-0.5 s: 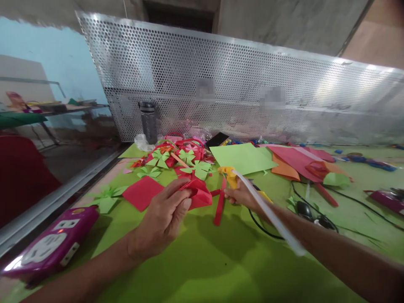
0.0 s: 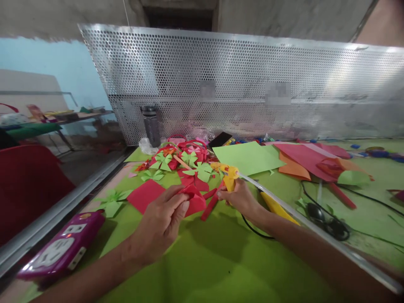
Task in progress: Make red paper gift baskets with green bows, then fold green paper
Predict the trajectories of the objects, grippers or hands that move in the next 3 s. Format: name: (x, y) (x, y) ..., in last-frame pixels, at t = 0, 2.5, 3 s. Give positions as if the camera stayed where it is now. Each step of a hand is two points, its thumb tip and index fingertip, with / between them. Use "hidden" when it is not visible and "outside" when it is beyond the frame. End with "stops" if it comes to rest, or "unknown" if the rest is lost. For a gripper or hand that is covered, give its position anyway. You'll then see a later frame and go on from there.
folded red paper basket: (193, 201) (217, 185) (218, 186)
yellow hot glue gun: (229, 176) (243, 209) (243, 209)
left hand: (187, 202)/(194, 201) (214, 171)/(218, 172) (214, 172)/(218, 175)
right hand: (217, 193)/(222, 188) (243, 229)/(253, 230) (243, 231)/(260, 232)

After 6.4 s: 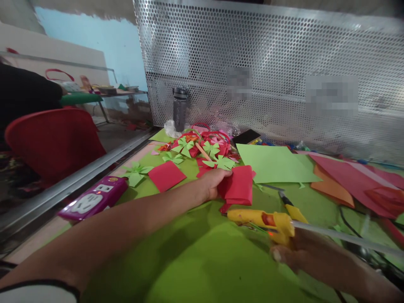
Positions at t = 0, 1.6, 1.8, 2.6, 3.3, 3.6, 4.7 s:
folded red paper basket: (239, 185) (219, 186) (214, 190) (203, 184) (200, 183) (203, 201) hidden
yellow hot glue gun: (273, 224) hidden (313, 225) (361, 220) stops
long red paper strip: (226, 207) (226, 207) (226, 207) (232, 196) (225, 182) (220, 182) (207, 152)
left hand: (234, 173)/(235, 174) (220, 165)/(220, 167) (213, 170)/(212, 171) (200, 164)/(205, 164) (200, 162)/(204, 161) (211, 171)/(212, 174) unknown

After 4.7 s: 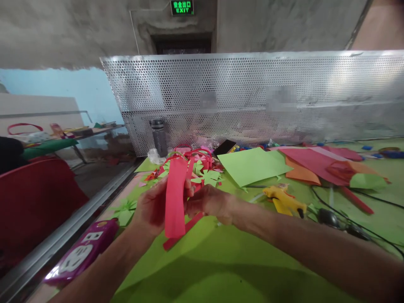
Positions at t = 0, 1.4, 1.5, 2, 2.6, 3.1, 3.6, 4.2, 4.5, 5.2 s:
folded red paper basket: hidden (210, 217) (211, 221) (211, 224) (212, 224) (212, 225) (212, 225) (212, 227) (211, 225) (200, 219)
long red paper strip: (190, 173) (262, 155) (260, 157) (268, 165) (292, 195) (307, 220) (316, 170) (268, 159) (265, 160) (220, 182)
right hand: (182, 213)/(187, 211) (231, 192)/(225, 188) (230, 191)/(225, 191) (231, 192)/(227, 191) (230, 195)/(228, 195) (235, 198)/(227, 206) (237, 197)/(234, 198) (236, 190)/(234, 199) (236, 188)/(231, 193) (234, 200)/(240, 207)

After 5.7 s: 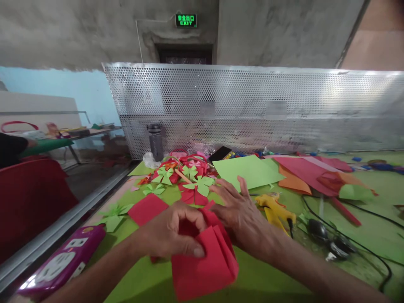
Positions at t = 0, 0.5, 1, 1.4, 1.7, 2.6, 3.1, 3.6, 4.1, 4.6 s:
folded red paper basket: (206, 259) (195, 254) (193, 254) (198, 261) (202, 264) (206, 229) (205, 220) (204, 220) stops
long red paper strip: (208, 208) (209, 204) (206, 206) (205, 208) (204, 209) (291, 178) (287, 171) (283, 167) (282, 163) (279, 163)
left hand: (208, 258)/(207, 248) (186, 251)/(196, 237) (186, 248)/(194, 235) (191, 259)/(199, 246) (198, 264)/(202, 251) (208, 235)/(200, 233) (207, 230)/(198, 229) (206, 231)/(200, 228) (206, 230)/(201, 228) (207, 229)/(202, 230)
right hand: (223, 218)/(211, 216) (221, 213)/(209, 211) (226, 207)/(215, 206) (222, 206)/(216, 209) (217, 212)/(215, 215) (239, 175)/(237, 181) (229, 210)/(225, 208) (226, 210)/(222, 207) (225, 210)/(220, 208) (221, 210)/(217, 206)

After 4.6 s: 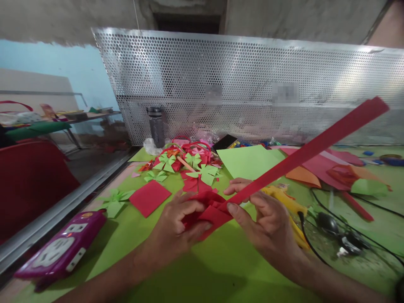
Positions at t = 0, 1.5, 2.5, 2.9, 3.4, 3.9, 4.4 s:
folded red paper basket: (208, 214) (210, 221) (212, 221) (213, 220) (209, 216) (207, 219) (202, 224)
long red paper strip: (307, 151) (292, 151) (291, 153) (287, 151) (305, 163) (299, 206) (227, 256)
left hand: (213, 221)/(208, 221) (217, 216)/(212, 232) (218, 216)/(214, 233) (218, 214)/(220, 223) (218, 212)/(219, 220) (215, 207)/(218, 222) (213, 207)/(216, 222)
right hand: (231, 203)/(227, 198) (225, 205)/(221, 210) (226, 206)/(219, 204) (225, 205)/(220, 204) (221, 208)/(216, 201) (222, 206)/(215, 207) (226, 214)/(211, 212)

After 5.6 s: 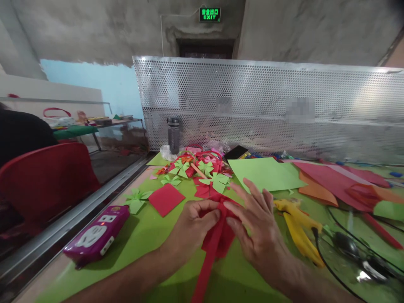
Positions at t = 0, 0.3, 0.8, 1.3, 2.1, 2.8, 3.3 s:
folded red paper basket: (219, 229) (225, 225) (223, 216) (228, 210) (224, 212) (228, 225) (228, 231)
long red paper strip: (208, 261) (212, 263) (211, 264) (207, 261) (206, 270) (212, 255) (220, 254)
left hand: (228, 211)/(228, 215) (231, 215)/(237, 221) (234, 217)/(238, 227) (231, 215)/(239, 219) (233, 217)/(239, 224) (230, 207)/(234, 214) (225, 204)/(224, 214)
right hand: (235, 215)/(223, 208) (237, 208)/(234, 216) (238, 212)/(239, 224) (237, 212)/(239, 214) (240, 217)/(237, 224) (241, 208)/(234, 205) (237, 204)/(242, 208)

